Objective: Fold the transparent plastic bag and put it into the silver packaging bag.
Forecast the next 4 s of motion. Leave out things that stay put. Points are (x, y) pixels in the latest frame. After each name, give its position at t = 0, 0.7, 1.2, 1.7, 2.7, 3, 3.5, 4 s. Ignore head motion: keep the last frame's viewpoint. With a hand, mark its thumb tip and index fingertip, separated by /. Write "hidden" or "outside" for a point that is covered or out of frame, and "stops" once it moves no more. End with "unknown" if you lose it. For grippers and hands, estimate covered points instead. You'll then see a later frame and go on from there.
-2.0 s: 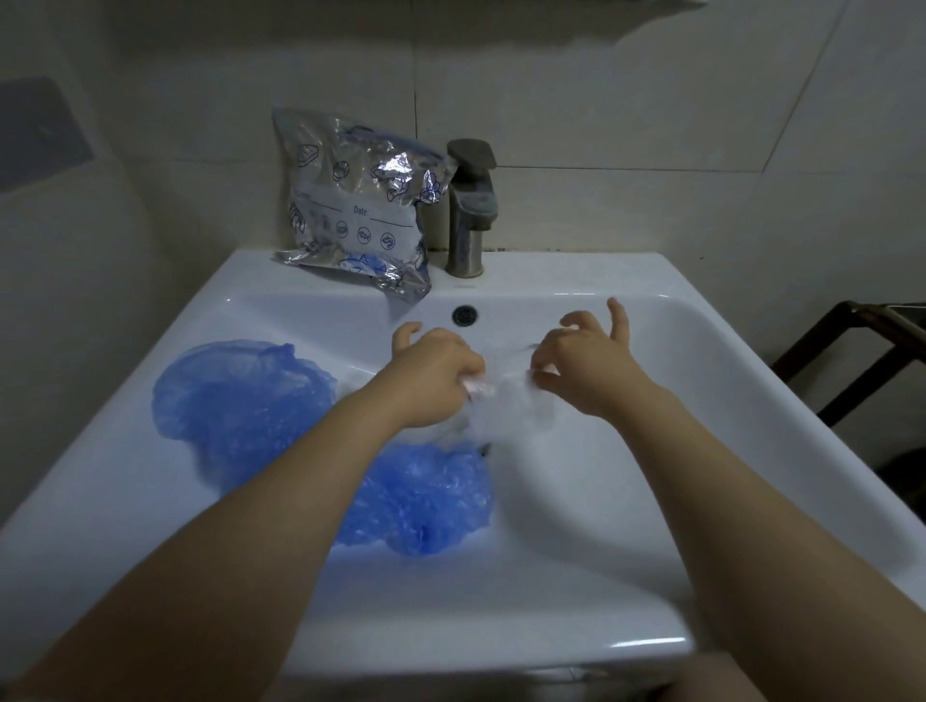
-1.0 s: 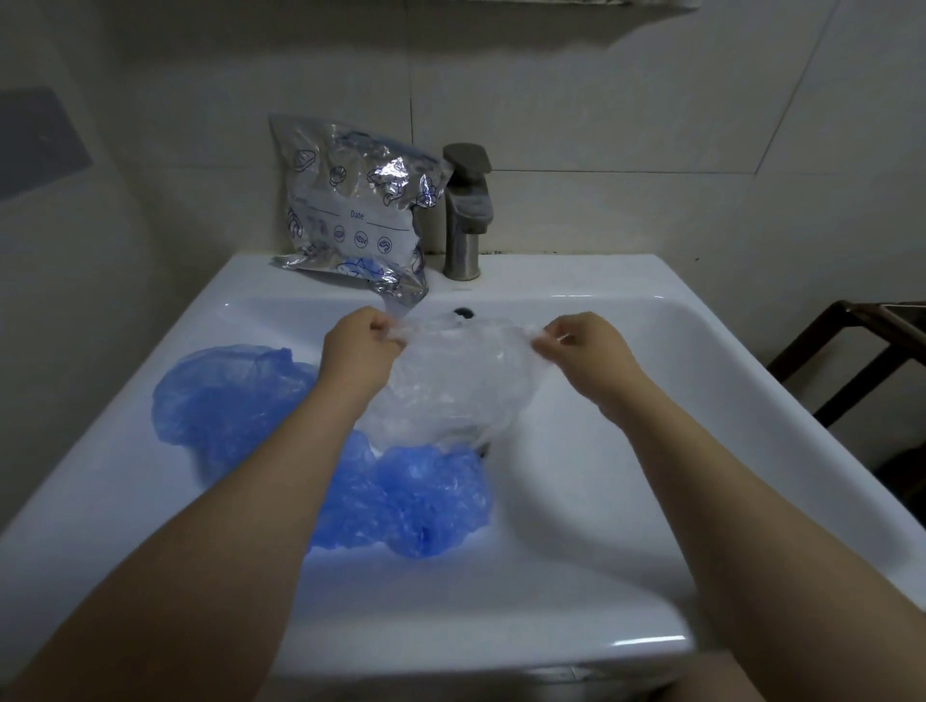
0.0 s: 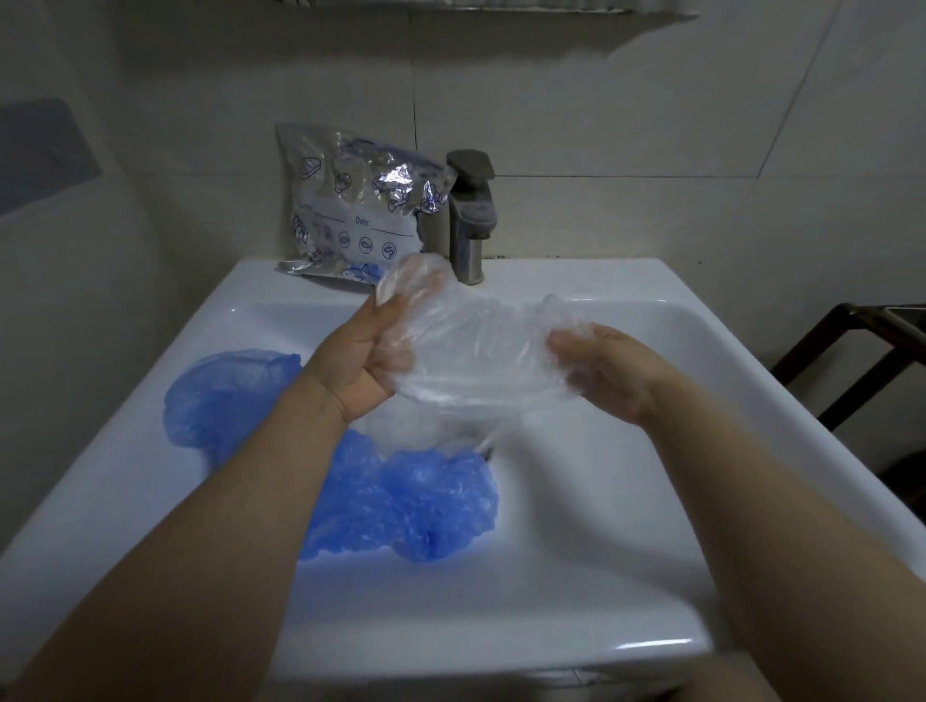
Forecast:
transparent plastic bag: (480, 344) (605, 280) (504, 272) (505, 290) (506, 272) (506, 273) (510, 281) (509, 266)
left hand: (403, 295)/(426, 277) (441, 330)/(452, 324) (473, 308)/(491, 311) (481, 309)/(494, 298) (460, 325)/(477, 314) (479, 328)/(481, 321) (473, 330)/(472, 335) (458, 331)/(477, 311)
right hand: (546, 341)/(530, 340) (638, 244)/(637, 230) (467, 348)/(460, 356) (510, 320)/(497, 318) (542, 326)/(528, 305) (518, 328)/(512, 321) (528, 331)/(533, 324) (545, 301)/(534, 304)

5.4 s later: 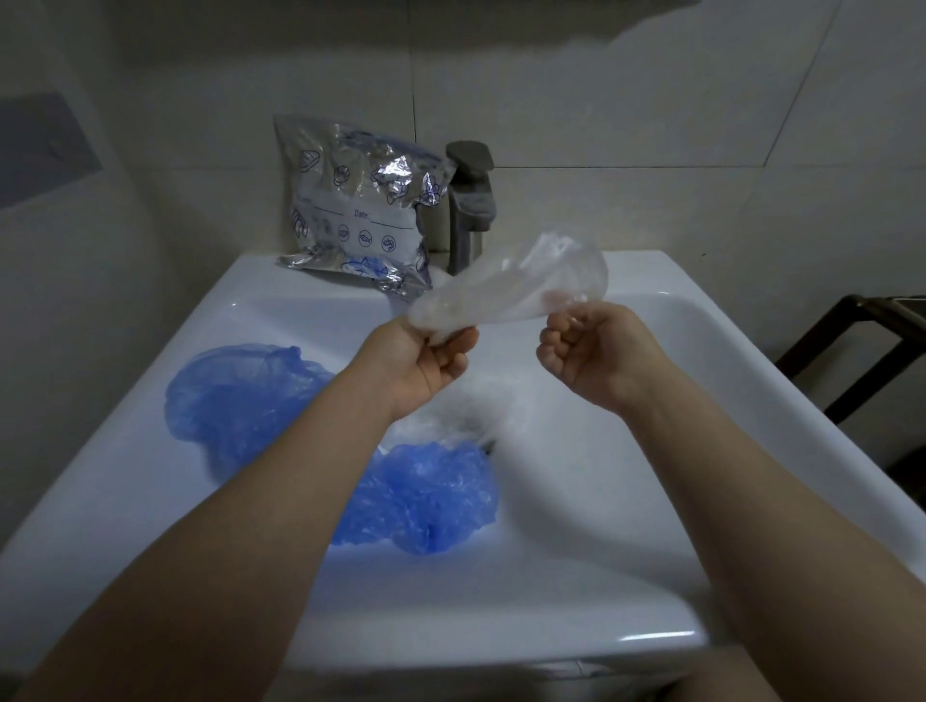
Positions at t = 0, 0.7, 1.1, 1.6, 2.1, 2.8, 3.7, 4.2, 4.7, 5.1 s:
transparent plastic bag: (514, 284) (502, 284) (509, 289) (502, 343) (498, 332) (506, 331) (510, 336) (510, 340) (499, 324) (500, 349)
left hand: (453, 325)/(465, 314) (455, 323)/(460, 324) (449, 308)/(472, 308) (474, 331)/(449, 329) (456, 322)/(466, 300) (457, 318)/(490, 308) (478, 329)/(482, 316) (465, 338)/(488, 347) (492, 340)/(494, 309) (485, 350)/(485, 346)
right hand: (556, 326)/(548, 303) (544, 317)/(546, 313) (572, 315)/(570, 288) (537, 328)/(562, 323) (548, 319)/(544, 320) (571, 327)/(551, 319) (539, 333)/(532, 343) (560, 336)/(535, 336) (513, 330)/(531, 328) (512, 348)/(529, 358)

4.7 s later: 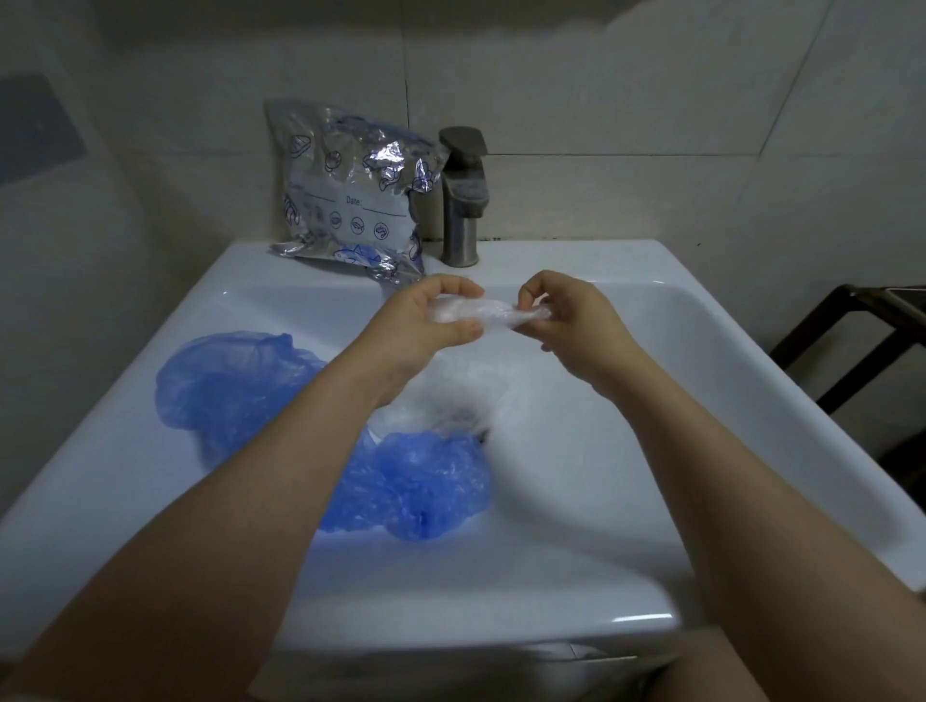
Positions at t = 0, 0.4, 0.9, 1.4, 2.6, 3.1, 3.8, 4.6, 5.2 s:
transparent plastic bag: (492, 311) (492, 337) (476, 321) (463, 335) (473, 324) (468, 311) (490, 321) (495, 313) (506, 337)
left hand: (485, 327)/(487, 296) (478, 337)/(477, 334) (445, 292)/(450, 285) (414, 304)/(444, 307) (466, 312)/(460, 292) (477, 324)/(486, 301) (479, 320)/(492, 296) (484, 326)/(500, 321) (508, 333)/(514, 341)
right hand: (505, 318)/(524, 315) (505, 336)/(522, 346) (506, 334)/(507, 332) (504, 362)/(482, 358) (477, 353)/(474, 315) (484, 330)/(476, 330) (490, 347)/(478, 306) (486, 320)/(502, 317) (497, 350)/(493, 327)

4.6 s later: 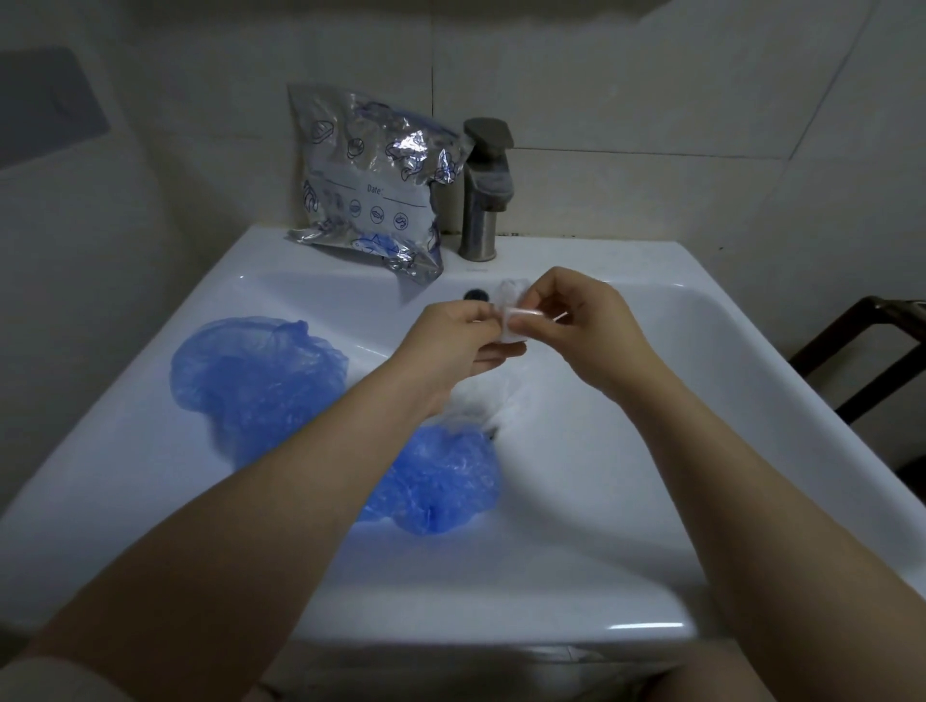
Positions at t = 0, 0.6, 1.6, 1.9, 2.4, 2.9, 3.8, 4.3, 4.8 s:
transparent plastic bag: (514, 310) (525, 334) (499, 183) (452, 87) (392, 110) hidden hidden hidden hidden
transparent plastic bag: (479, 397) (479, 397) (479, 397) (479, 397) (479, 397) (479, 397) (479, 397) (459, 378) (539, 331)
left hand: (502, 322)/(518, 317) (527, 331)/(533, 339) (499, 204)/(499, 205) (405, 97)/(412, 84) (376, 115)/(375, 117) (353, 111)/(349, 113) (367, 130)/(369, 81) (473, 193)/(488, 199) (473, 305)/(463, 326)
right hand: (505, 317)/(521, 314) (515, 348)/(512, 323) (503, 187)/(495, 181) (449, 68)/(449, 67) (392, 101)/(389, 92) (357, 138)/(382, 158) (424, 298)/(420, 301) (505, 378)/(507, 378) (587, 313)/(579, 319)

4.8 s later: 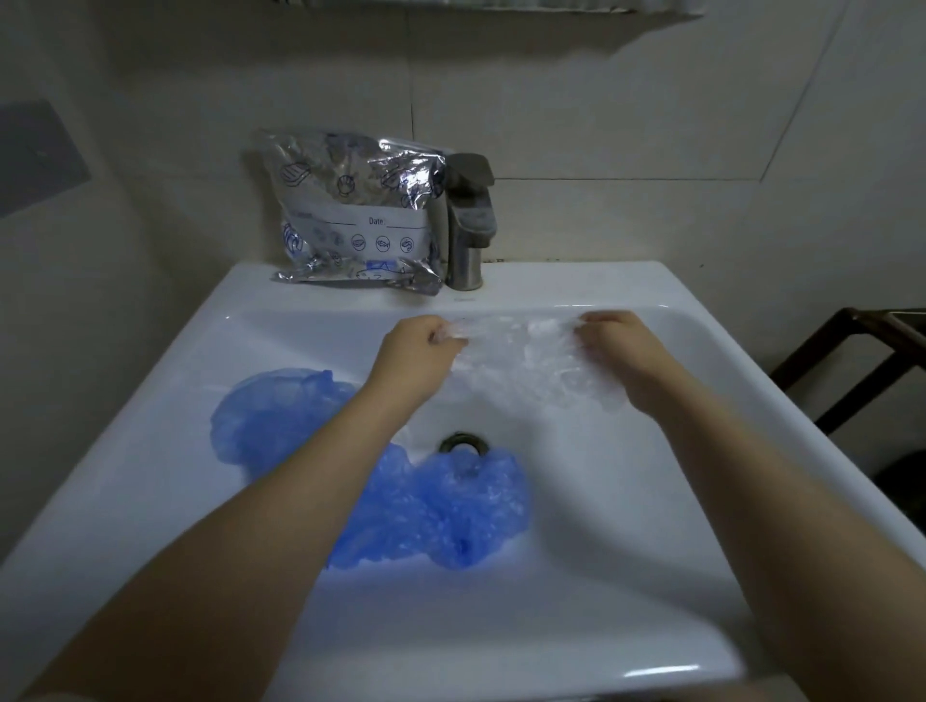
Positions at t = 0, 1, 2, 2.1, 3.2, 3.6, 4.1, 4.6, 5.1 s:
transparent plastic bag: (528, 362) (467, 428) (480, 349) (480, 338) (496, 337) (508, 316) (615, 238) (493, 224) (478, 266)
left hand: (462, 338)/(452, 360) (468, 361)/(479, 351) (398, 307)/(396, 305) (393, 307)/(393, 310) (442, 312)/(439, 262) (422, 329)/(428, 283) (430, 272)/(449, 276) (457, 282)/(478, 287) (428, 282)/(448, 283)
right hand: (575, 341)/(568, 348) (471, 435)/(505, 413) (592, 329)/(573, 338) (574, 327)/(573, 317) (570, 340)/(551, 338) (615, 284)/(619, 294) (634, 180)/(596, 199) (461, 372)/(453, 357) (527, 316)/(530, 321)

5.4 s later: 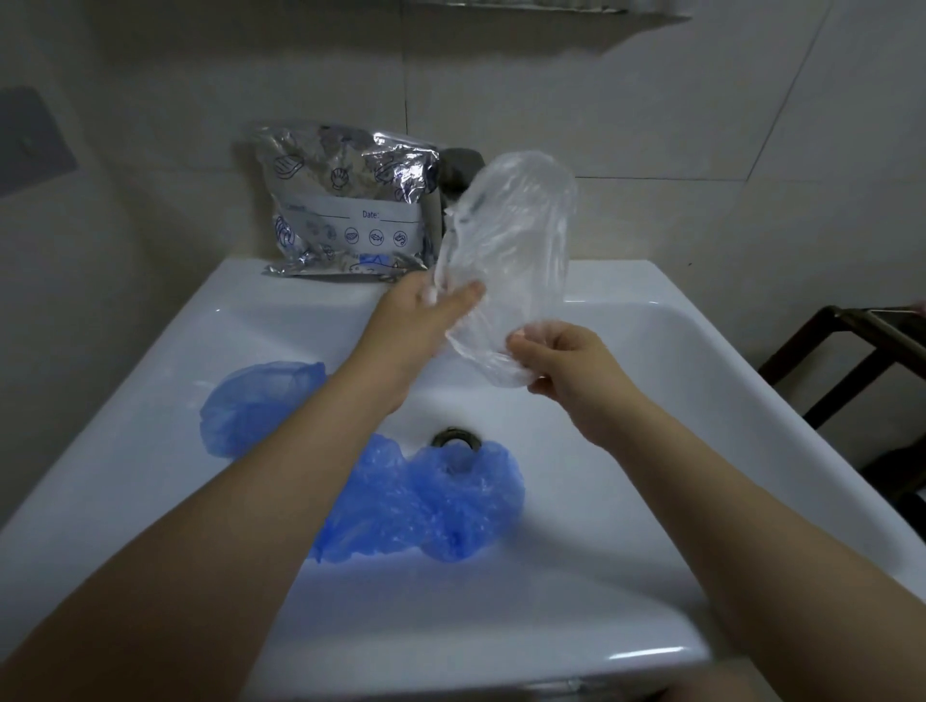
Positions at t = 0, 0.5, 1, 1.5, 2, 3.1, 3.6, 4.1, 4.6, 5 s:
transparent plastic bag: (506, 263) (505, 239) (521, 233) (517, 401) (499, 367) (518, 363) (500, 377) (515, 357) (511, 366) (514, 370)
left hand: (476, 282)/(468, 287) (473, 315)/(465, 294) (461, 310)/(461, 297) (441, 330)/(472, 341) (473, 316)/(456, 294) (471, 309)/(477, 295) (490, 325)/(482, 319) (481, 327)/(488, 318) (464, 320)/(486, 325) (485, 366)/(492, 336)
right hand: (506, 343)/(508, 345) (525, 329)/(515, 338) (550, 324)/(533, 303) (603, 327)/(556, 346) (538, 340)/(533, 317) (571, 310)/(563, 291) (531, 325)/(518, 335) (549, 327)/(542, 332) (562, 332)/(552, 329) (551, 352)/(547, 342)

